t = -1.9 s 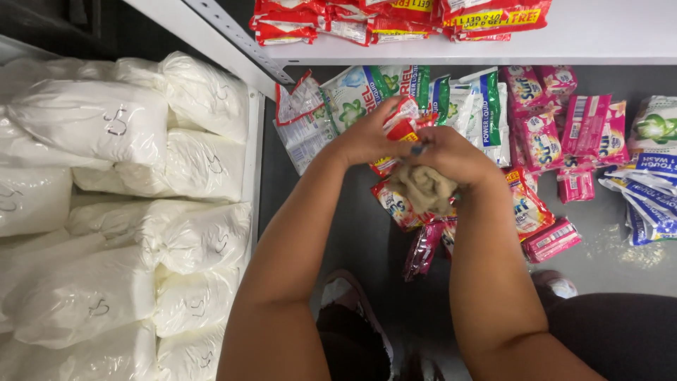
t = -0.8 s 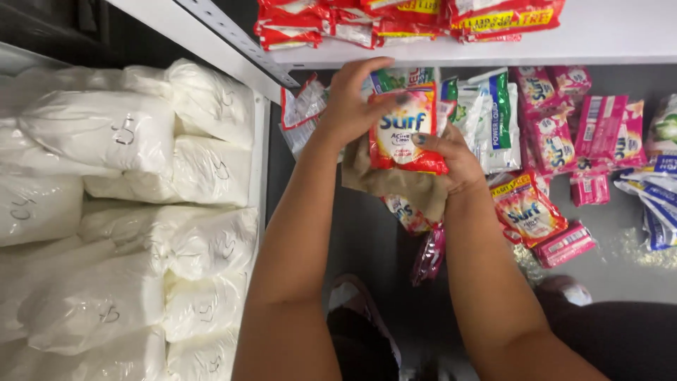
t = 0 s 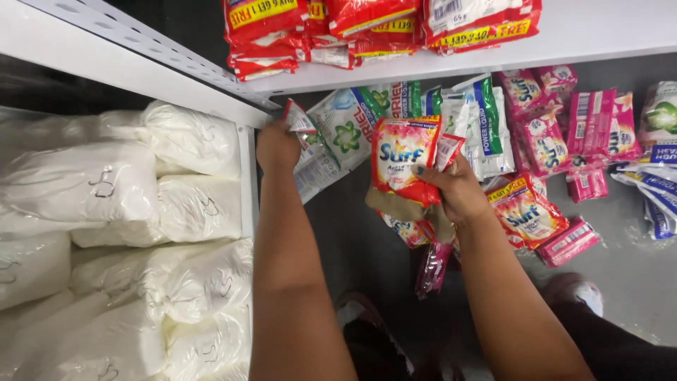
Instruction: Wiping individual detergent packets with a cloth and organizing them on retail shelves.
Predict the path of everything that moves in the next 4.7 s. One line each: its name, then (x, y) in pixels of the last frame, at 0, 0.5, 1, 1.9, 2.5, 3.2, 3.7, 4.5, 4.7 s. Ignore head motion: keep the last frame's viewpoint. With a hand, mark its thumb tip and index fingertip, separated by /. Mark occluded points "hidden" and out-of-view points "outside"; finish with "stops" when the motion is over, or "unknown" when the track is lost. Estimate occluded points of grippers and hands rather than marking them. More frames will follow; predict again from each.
beige cloth: (407, 208) (379, 217) (431, 217) (344, 98) (461, 199) (539, 173) (443, 198) (480, 142) (490, 127)
red Surf sachet bundle: (405, 159) (378, 148) (393, 132) outside (280, 5) stops
red Surf sachet bundle: (404, 229) (404, 229) (404, 229) (404, 229) (404, 229) (433, 237) (431, 252) (426, 136) (434, 124)
single red Surf packet: (300, 123) (369, 179) (426, 202) outside hidden hidden hidden hidden hidden
left hand: (288, 126)/(287, 123) (348, 127)/(352, 116) (394, 125)/(395, 99) outside (270, 117)/(250, 107) (423, 249)/(410, 214) (430, 224)/(409, 210) (395, 168)/(347, 143) (399, 171)/(323, 117)
right hand: (419, 169)/(420, 142) (400, 154)/(397, 135) (406, 154)/(424, 110) (319, 21)/outside (472, 145)/(452, 136) (537, 158)/(516, 137) (492, 246)/(463, 213) (472, 134)/(442, 100) (437, 154)/(446, 101)

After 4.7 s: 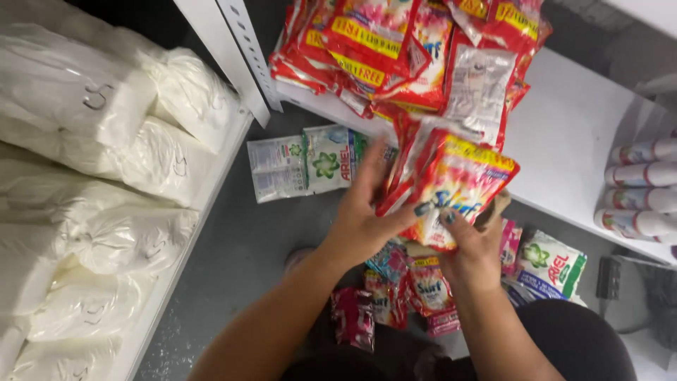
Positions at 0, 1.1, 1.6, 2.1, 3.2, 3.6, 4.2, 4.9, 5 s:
beige cloth: (493, 207) (459, 139) (461, 128) hidden (475, 349) (489, 237) (442, 247) (455, 225) (421, 219)
red Surf sachet bundle: (450, 185) (492, 38) (475, 35) (452, 100) stops
red Surf sachet bundle: (429, 286) (429, 286) (429, 286) (429, 286) (440, 275) (413, 252) (401, 196) (408, 225) (411, 232)
left hand: (419, 208)/(374, 133) (381, 82)/(397, 30) (405, 100)/(395, 7) (420, 138)/(420, 98) (443, 284)/(425, 261) (402, 216)/(445, 226) (388, 213)/(411, 205) (385, 195)/(418, 195) (390, 198)/(418, 191)
right hand: (450, 209)/(465, 173) (489, 60)/(476, 59) (476, 40)/(495, 23) unknown

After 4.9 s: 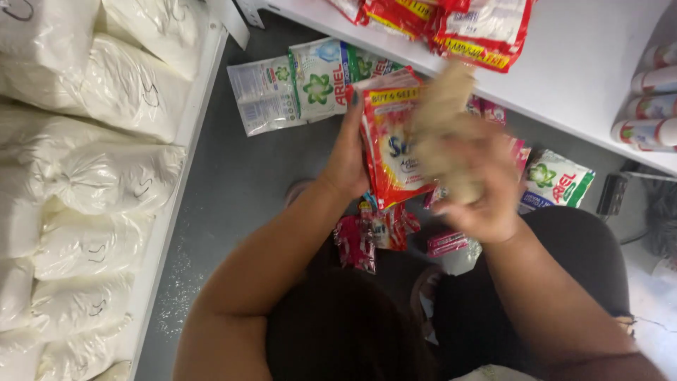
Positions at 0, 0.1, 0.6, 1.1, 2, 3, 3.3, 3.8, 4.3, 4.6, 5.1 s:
beige cloth: (444, 127) (405, 121) (414, 117) (459, 231) (527, 82) (440, 236) (458, 243) (401, 142) (416, 89) (412, 92) (452, 194)
red Surf sachet bundle: (397, 140) (400, 147) (420, 190) (504, 136) (512, 11) outside outside stops
red Surf sachet bundle: (391, 228) (391, 228) (391, 228) (391, 228) (391, 228) (408, 218) (403, 205) (375, 209) (399, 167) (386, 156) (435, 102)
left hand: (368, 104)/(407, 103) (373, 106)/(406, 98) (421, 187)/(427, 140) (487, 130)/(480, 82) (420, 44)/(457, 0) (370, 237)/(354, 225) (401, 192)/(409, 192) (356, 131)/(408, 131) (389, 163)/(399, 142) (363, 131)/(385, 117) (422, 104)/(417, 57)
right hand: (426, 179)/(449, 135) (385, 201)/(386, 157) (445, 127)/(430, 103) (472, 187)/(466, 155) (558, 3)/outside (418, 215)/(423, 204) (442, 210)/(433, 197) (380, 196)/(360, 159) (457, 100)/(420, 87) (439, 99)/(413, 98) (462, 161)/(459, 101)

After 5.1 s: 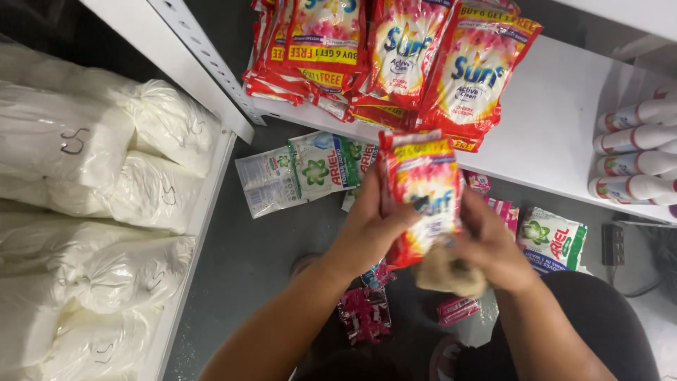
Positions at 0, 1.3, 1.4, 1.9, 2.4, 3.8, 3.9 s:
beige cloth: (450, 273) (547, 105) (547, 168) (448, 266) (444, 276) (415, 280) (416, 280)
red Surf sachet bundle: (421, 196) (399, 83) stops
green-white Ariel sachet strip: (299, 173) (299, 173) (299, 173) (299, 173) (327, 160) (278, 186) (279, 184)
left hand: (410, 203)/(401, 163) (395, 115)/(426, 81) (406, 137)/(435, 113) (363, 246)/(358, 239) (346, 183)/(356, 147) (265, 203)/(257, 206) (265, 203)/(259, 204)
right hand: (452, 244)/(443, 189) (672, 84)/(626, 52) (630, 133)/(602, 97) (466, 241)/(450, 237) (454, 252)/(442, 253) (418, 259)/(409, 257) (418, 259)/(410, 256)

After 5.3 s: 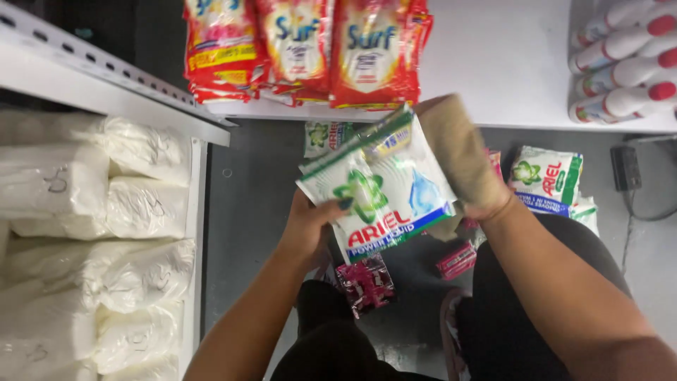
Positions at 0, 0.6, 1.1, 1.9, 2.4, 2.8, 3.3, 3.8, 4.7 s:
beige cloth: (457, 153) (487, 137) (641, 102) (431, 91) (439, 76) (445, 65) (527, 182) (582, 215) (496, 211)
green-white Ariel sachet strip: (379, 188) (459, 152) (597, 115) hidden hidden (530, 0) (567, 20) (627, 70) (627, 70)
green-white Ariel sachet pack: (326, 138) (326, 138) (326, 138) (326, 138) (326, 138) (326, 138) (326, 138) (326, 138) (345, 144)
left hand: (342, 207)/(336, 172) (419, 149)/(431, 138) (519, 69)/(473, 71) (418, 20)/(399, 5) outside outside (454, 55)/(480, 8) (498, 215)/(512, 202) (369, 163)/(358, 120)
right hand: (400, 186)/(393, 144) (447, 156)/(463, 126) (604, 106)/(627, 96) (473, 40)/(481, 27) (443, 42)/(456, 18) (464, 65)/(481, 17) (531, 166)/(517, 137) (594, 203)/(599, 185) (495, 212)/(483, 195)

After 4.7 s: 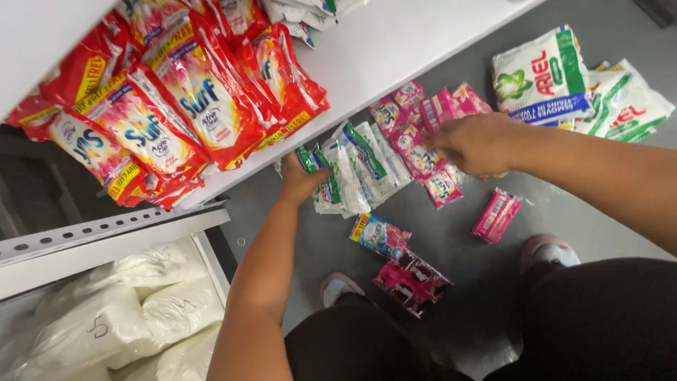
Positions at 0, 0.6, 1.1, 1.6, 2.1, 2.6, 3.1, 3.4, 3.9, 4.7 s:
beige cloth: (450, 153) (445, 151) (369, 121) (363, 78) (435, 224) (440, 157) (467, 92) (468, 67) (471, 67) (411, 2)
green-white Ariel sachet strip: (301, 13) (301, 13) (301, 13) (301, 13) (301, 13) (301, 13) (301, 13) outside outside outside
green-white Ariel sachet pack: (307, 161) (299, 186) (391, 192) (417, 153) (391, 155) (371, 155) outside outside outside outside
left hand: (327, 169)/(294, 138) (299, 185)/(292, 174) (354, 183)/(362, 167) (398, 173)/(333, 113) (370, 149)/(313, 110) (341, 155)/(330, 132) (409, 15)/outside outside outside outside
right hand: (446, 156)/(430, 144) (442, 154)/(418, 116) (388, 177)/(368, 124) (414, 104)/(368, 112) (412, 134)/(368, 153) (427, 128)/(424, 139) (468, 77)/(482, 17) (481, 37)/outside (474, 42)/outside outside

